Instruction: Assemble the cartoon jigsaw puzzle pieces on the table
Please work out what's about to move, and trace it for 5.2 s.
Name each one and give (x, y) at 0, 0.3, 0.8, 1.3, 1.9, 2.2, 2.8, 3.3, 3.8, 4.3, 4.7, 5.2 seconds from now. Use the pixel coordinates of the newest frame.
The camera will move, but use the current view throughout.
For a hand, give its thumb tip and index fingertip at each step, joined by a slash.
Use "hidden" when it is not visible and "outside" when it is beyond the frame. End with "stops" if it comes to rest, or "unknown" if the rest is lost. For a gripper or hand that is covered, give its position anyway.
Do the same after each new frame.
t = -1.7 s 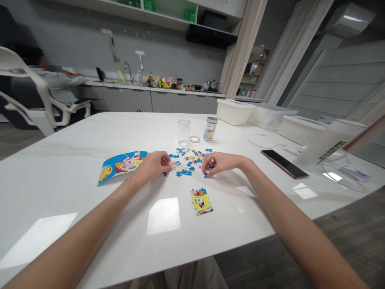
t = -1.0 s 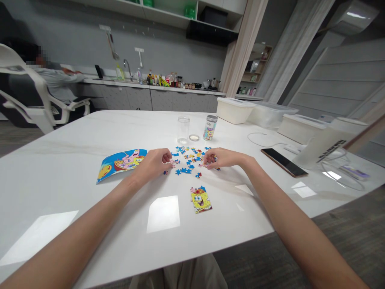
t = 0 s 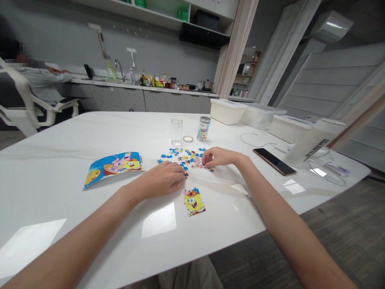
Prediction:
left hand: (182, 182)/(185, 184) (181, 181)/(187, 178) (167, 168)/(162, 169) (168, 169)/(164, 168) (143, 161)/(145, 162) (138, 161)/(144, 164) (156, 163)/(158, 164) (164, 162)/(163, 162) (172, 156)/(173, 155) (177, 160)/(176, 161) (178, 162)/(175, 160) (181, 166)/(176, 161)
right hand: (205, 167)/(204, 166) (207, 162)/(204, 162) (214, 150)/(210, 152) (207, 161)/(206, 157) (210, 156)/(207, 157) (211, 157)/(207, 157) (210, 156)/(206, 157) (196, 155)/(189, 155) (176, 164)/(175, 165) (178, 163)/(178, 165) (178, 166)/(176, 165) (179, 168)/(179, 169)

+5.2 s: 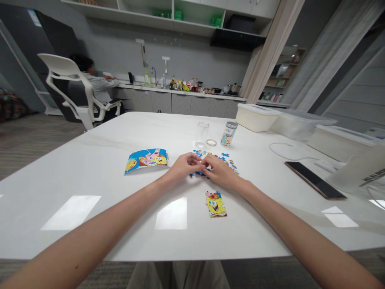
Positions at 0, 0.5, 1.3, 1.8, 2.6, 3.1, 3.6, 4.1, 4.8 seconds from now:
multicolored puzzle piece: hidden hidden hidden hidden (215, 162) (207, 161) stops
pink and blue puzzle piece: hidden hidden (187, 157) (185, 158) (184, 159) (198, 164) (202, 161) stops
left hand: (205, 167)/(201, 162) (196, 159)/(191, 155) (189, 157)/(186, 154) (186, 157)/(185, 155) (182, 160)/(185, 157) (198, 166)/(200, 163) (204, 164)/(204, 167) stops
right hand: (202, 169)/(203, 170) (207, 164)/(204, 164) (219, 163)/(212, 161) (213, 164)/(210, 164) (213, 165)/(213, 163) (208, 165)/(210, 164) (207, 161)/(208, 161) (206, 164)/(207, 158) (207, 165)/(210, 158)

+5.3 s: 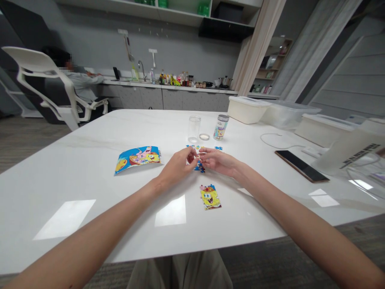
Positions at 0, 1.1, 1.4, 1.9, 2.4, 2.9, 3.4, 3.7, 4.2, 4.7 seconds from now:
right hand: (200, 160)/(200, 151) (198, 154)/(198, 154) (197, 153)/(197, 155) stops

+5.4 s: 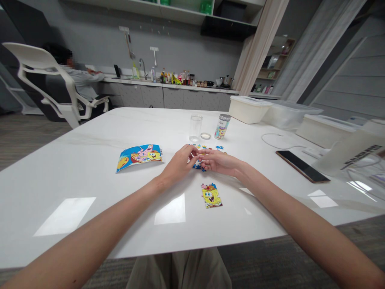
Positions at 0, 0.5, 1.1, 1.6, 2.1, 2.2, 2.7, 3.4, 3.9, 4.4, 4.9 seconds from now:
multicolored puzzle piece: (199, 156) (199, 157) (198, 156) (200, 155) (199, 156) (199, 155) (201, 153) (222, 135) (228, 145) hidden hidden
left hand: (198, 156)/(199, 155) (195, 157)/(199, 156) (195, 159)/(200, 156) (196, 157)/(200, 156) (195, 157)/(199, 156) (195, 158)/(199, 156) (199, 160)/(201, 158) (189, 159)/(188, 162) (186, 161)/(182, 165) (185, 159)/(179, 164) (169, 156)/(172, 161)
right hand: (199, 158)/(197, 154) (199, 157)/(199, 157) (199, 159)/(199, 155) (200, 159)/(199, 154) (199, 156)/(199, 154) (199, 158)/(199, 154) (200, 159)/(199, 154) (223, 138)/(221, 137) (232, 145)/(226, 145) (231, 150)/(226, 149) (232, 152)/(224, 151)

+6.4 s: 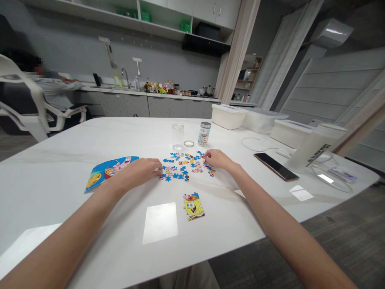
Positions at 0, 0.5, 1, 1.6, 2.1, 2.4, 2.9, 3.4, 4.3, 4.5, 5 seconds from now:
pink puzzle piece: (197, 169) (197, 169) (197, 169) (197, 169) (197, 169) (197, 169) (197, 169) (197, 169) (204, 140) (207, 138) (198, 157)
left hand: (161, 172)/(161, 175) (161, 175)/(169, 175) (157, 174)/(164, 175) (159, 174)/(167, 179) (160, 175)/(176, 178) (160, 173)/(171, 175) (164, 175)/(170, 176) (160, 173)/(168, 174) stops
right hand: (206, 158)/(204, 159) (203, 157)/(200, 156) (210, 160)/(197, 160) (202, 169)/(199, 170) (208, 157)/(206, 160) (207, 171)/(206, 168) (212, 165)/(208, 165) (204, 167)/(200, 167) (204, 143)/(203, 141) (208, 138)/(207, 136) (199, 162)/(199, 160)

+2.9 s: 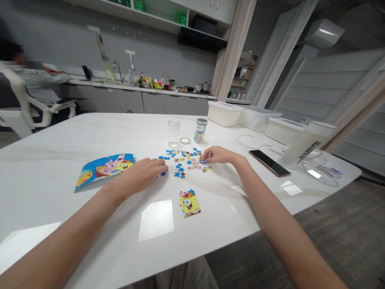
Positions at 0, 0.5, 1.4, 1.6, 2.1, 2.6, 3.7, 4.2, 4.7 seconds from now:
cartoon reference picture sheet: (105, 169) (105, 169) (105, 169) (105, 169) (105, 169) (105, 169) (104, 170) (103, 175) (103, 177)
pink puzzle piece: (192, 167) (192, 167) (200, 137) (203, 135) (195, 154) (193, 180) stops
left hand: (159, 172)/(166, 173) (155, 170)/(164, 172) (154, 170)/(164, 172) (154, 170)/(164, 171) (155, 171)/(162, 172) (155, 171)/(161, 173) (154, 170)/(144, 172) (165, 181)/(148, 181) (165, 194)/(156, 191)
right hand: (208, 162)/(204, 162) (200, 164)/(196, 164) (200, 140)/(200, 138) (204, 135)/(204, 133) (195, 159)/(195, 157) (195, 176)/(192, 174) (195, 163)/(193, 164) (205, 155)/(202, 159) (209, 157)/(206, 159)

